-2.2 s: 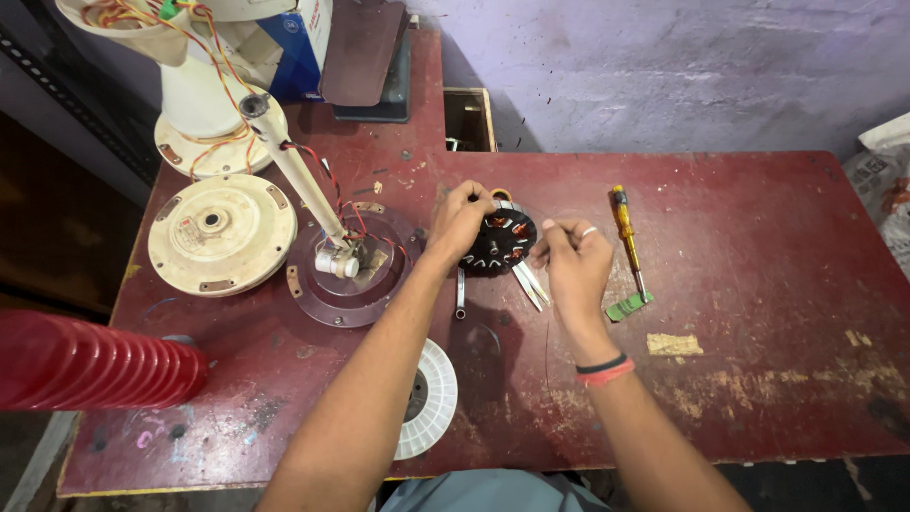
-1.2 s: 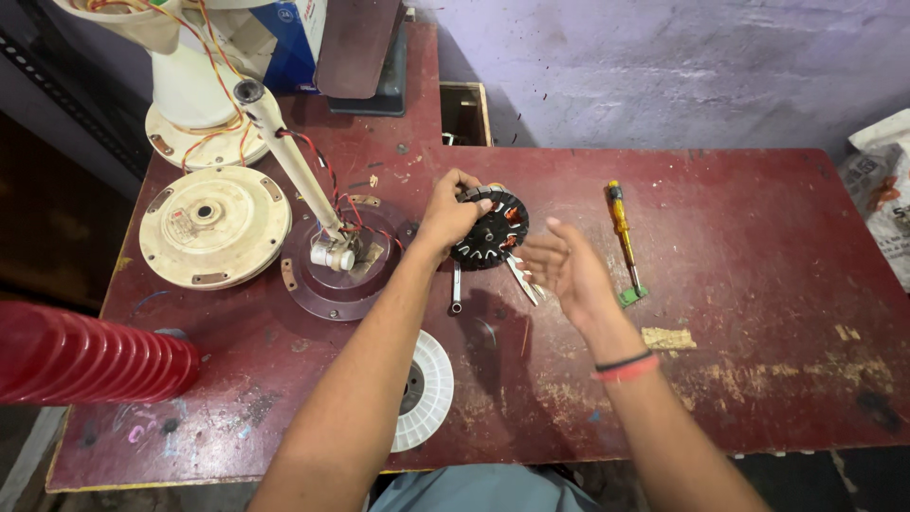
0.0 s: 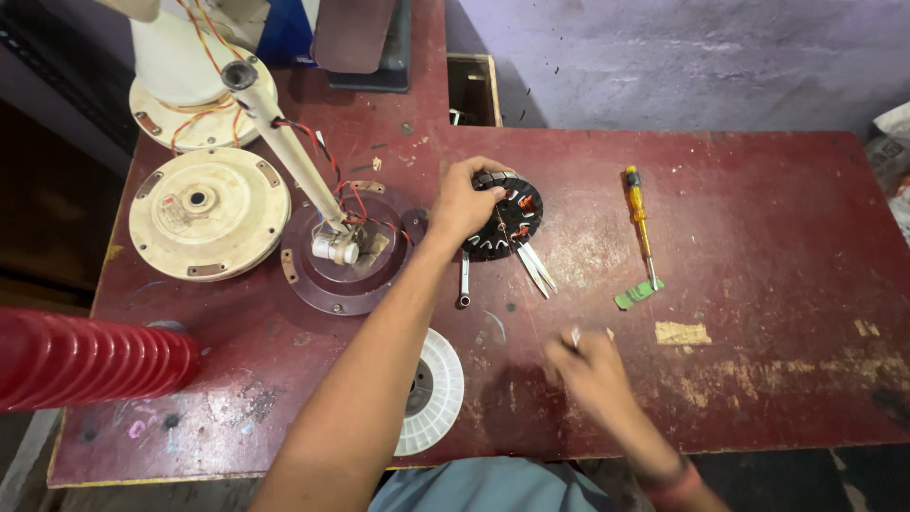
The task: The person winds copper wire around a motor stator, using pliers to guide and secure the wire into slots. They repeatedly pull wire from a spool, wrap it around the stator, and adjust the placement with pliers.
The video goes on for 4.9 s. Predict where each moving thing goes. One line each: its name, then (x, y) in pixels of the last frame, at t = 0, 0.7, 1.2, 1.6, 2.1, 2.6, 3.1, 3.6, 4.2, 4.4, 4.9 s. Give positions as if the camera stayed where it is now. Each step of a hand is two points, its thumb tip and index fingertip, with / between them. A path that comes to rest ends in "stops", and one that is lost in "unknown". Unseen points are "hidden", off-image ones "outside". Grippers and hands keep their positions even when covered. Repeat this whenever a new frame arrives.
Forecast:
thin copper wire strand: (532, 292) (561, 343) (523, 266) (504, 229) (510, 181) (521, 164) (547, 213) (521, 275) (493, 201) (494, 201) (530, 286)
left hand: (504, 192)/(506, 174) (500, 193)/(505, 176) (486, 164)/(501, 173) (485, 170)/(495, 174) (482, 173)/(487, 174) (484, 181)/(493, 171) (501, 195)/(501, 176) stops
right hand: (552, 344)/(551, 367) (643, 499)/(632, 488) (533, 272)/(541, 259) (504, 226)/(506, 224) (516, 177)/(512, 179) (532, 168)/(527, 169) (557, 216)/(553, 220) (546, 277)/(532, 279) (495, 199)/(490, 212) (498, 198)/(495, 217) (552, 325)/(545, 340)

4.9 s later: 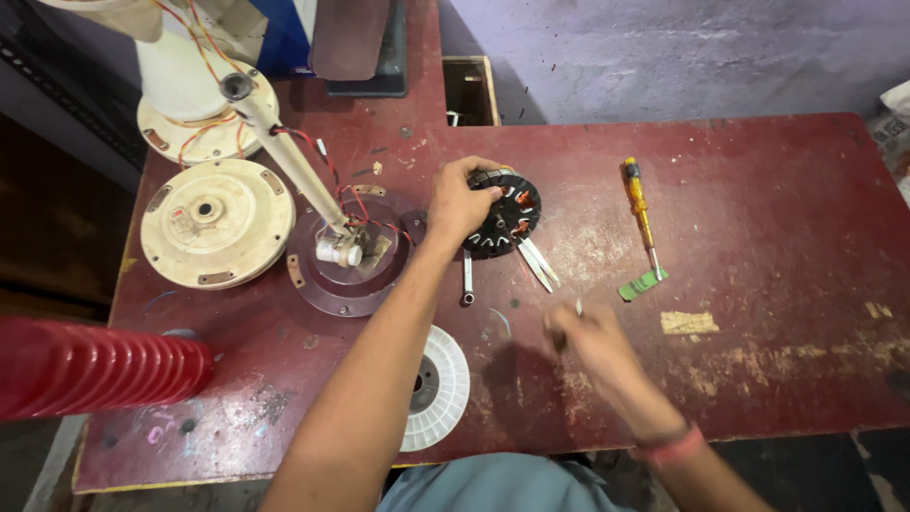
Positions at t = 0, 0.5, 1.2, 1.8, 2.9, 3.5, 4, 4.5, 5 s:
white spool of copper wire: (424, 387) (424, 387) (424, 387) (424, 387) (402, 369) (475, 292) (476, 393) (495, 374) (451, 333)
thin copper wire strand: (532, 277) (573, 330) (586, 335) (617, 339) (477, 399) (480, 379) (611, 221) (627, 214) (559, 254)
left hand: (500, 191)/(497, 170) (500, 191)/(498, 169) (497, 193)/(495, 168) (503, 183)/(500, 158) (433, 431)/(425, 387) (459, 367)/(457, 298) (430, 425)/(438, 359) (486, 381)/(467, 357) (438, 352)/(418, 317)
right hand: (556, 315)/(549, 331) (687, 482)/(695, 493) (735, 478)/(711, 475) (740, 411)/(720, 409) (483, 408)/(478, 406) (495, 387)/(482, 379) (521, 276)/(518, 268) (541, 251)/(538, 245) (475, 307)/(471, 298)

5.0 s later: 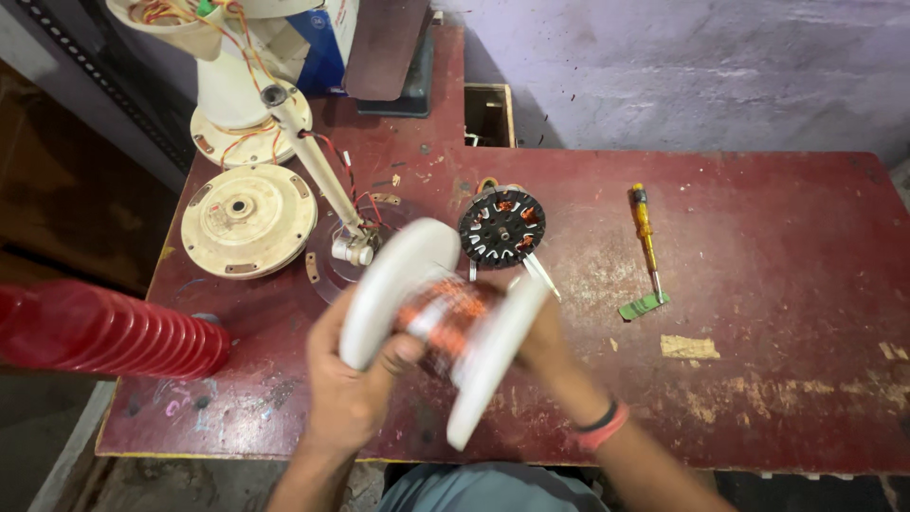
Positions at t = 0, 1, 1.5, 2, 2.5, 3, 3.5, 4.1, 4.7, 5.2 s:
white spool of copper wire: (444, 327) (411, 361) (398, 375) stops
thin copper wire strand: (552, 264) (467, 314) (511, 293) (536, 293) (537, 274) (512, 218) (524, 250) (520, 287) (519, 235) (546, 229)
left hand: (426, 338)/(412, 306) (398, 394)/(392, 357) (421, 428)/(421, 382) (473, 286)/(456, 232) (494, 216)/(495, 187) (501, 212)/(503, 183) (499, 207)/(497, 184) (505, 224)/(516, 203) (510, 231)/(519, 205) (518, 243)/(521, 209)
right hand: (475, 310)/(472, 303) (495, 313)/(481, 300) (530, 309)/(511, 298) (553, 301)/(542, 292) (553, 288)/(550, 280) (515, 222)/(521, 214) (528, 259)/(526, 265) (533, 303)/(527, 298) (524, 227)/(520, 227) (556, 220)/(553, 221)

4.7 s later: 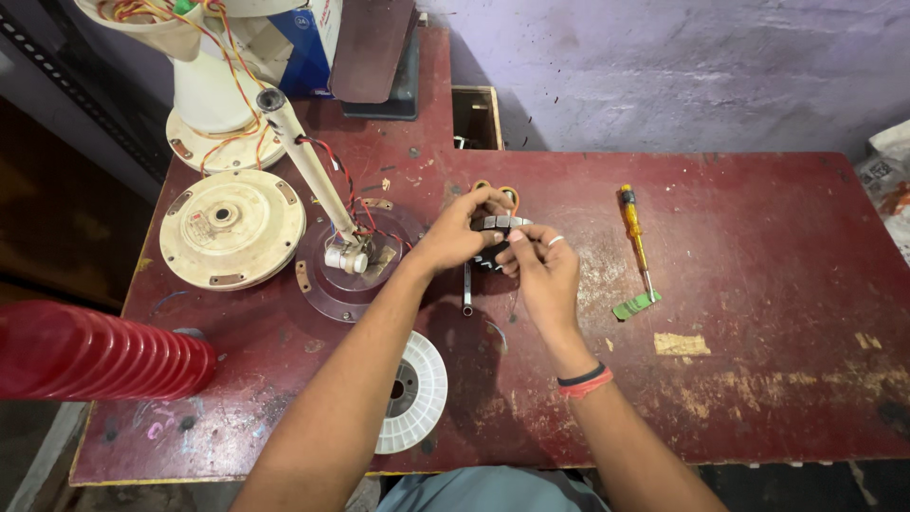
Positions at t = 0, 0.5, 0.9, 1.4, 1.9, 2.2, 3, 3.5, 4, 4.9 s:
thin copper wire strand: (512, 242) (538, 235) (531, 275) (518, 285) (493, 227) (493, 220) (511, 286) (508, 350) (491, 283) (502, 321)
left hand: (501, 238)/(509, 211) (509, 249)/(512, 216) (507, 240)/(509, 209) (495, 219)/(494, 196) (494, 211)/(494, 192) (493, 210)/(500, 188) (496, 210)/(500, 189) (497, 212)/(502, 191) (492, 205)/(508, 198) (497, 206)/(513, 203)
right hand: (517, 235)/(512, 234) (549, 226)/(544, 227) (542, 272)/(536, 273) (531, 295)/(510, 296) (491, 225)/(496, 223) (494, 219)/(497, 223) (517, 297)/(514, 312) (527, 399)/(517, 402) (495, 248)/(484, 250) (514, 361)/(501, 366)

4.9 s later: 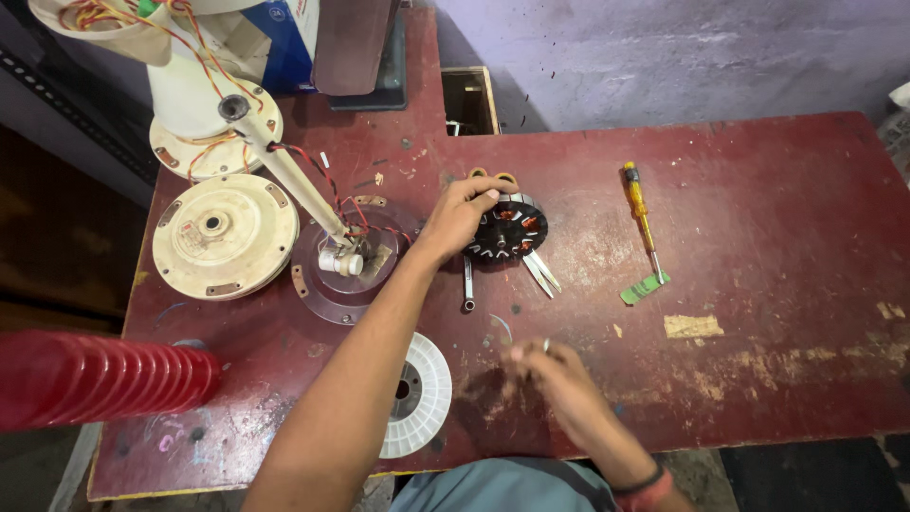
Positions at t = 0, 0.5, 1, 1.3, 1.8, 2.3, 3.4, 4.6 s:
thin copper wire strand: (508, 313) (503, 249) (501, 216) (511, 204) (548, 220) (525, 294) (533, 359) (491, 206)
left hand: (495, 195)/(511, 191) (492, 199)/(502, 191) (493, 203)/(503, 194) (494, 203)/(503, 198) (505, 222)/(507, 196) (500, 212)/(507, 191) (491, 205)/(498, 183) (492, 198)/(496, 178)
right hand: (522, 353)/(509, 359) (506, 246)/(501, 250) (508, 217)/(498, 216) (518, 196)/(508, 198) (556, 217)/(547, 212) (529, 296)/(536, 274) (600, 437)/(588, 422) (490, 200)/(492, 220)

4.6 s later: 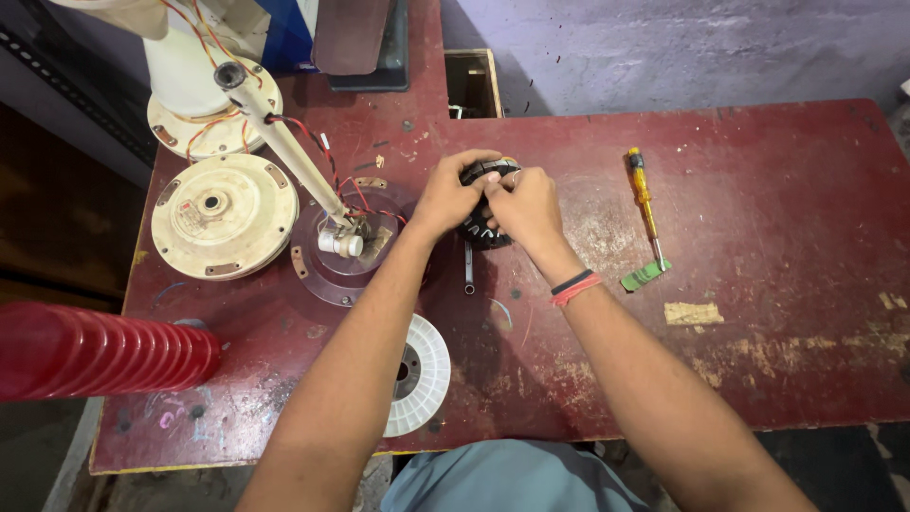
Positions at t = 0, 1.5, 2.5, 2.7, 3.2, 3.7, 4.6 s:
thin copper wire strand: (491, 185) (492, 213) (519, 322) (513, 298) (505, 270) (503, 235) (514, 235)
left hand: (492, 177)/(496, 156) (496, 192)/(502, 165) (483, 154)/(488, 159) (474, 159)/(482, 159) (486, 182)/(484, 153) (483, 153)/(470, 159) (491, 187)/(491, 144)
right hand: (490, 179)/(491, 199) (497, 205)/(490, 209) (535, 389)/(525, 395) (521, 344)/(513, 349) (504, 271)/(487, 273) (507, 256)/(491, 255) (527, 242)/(514, 234)

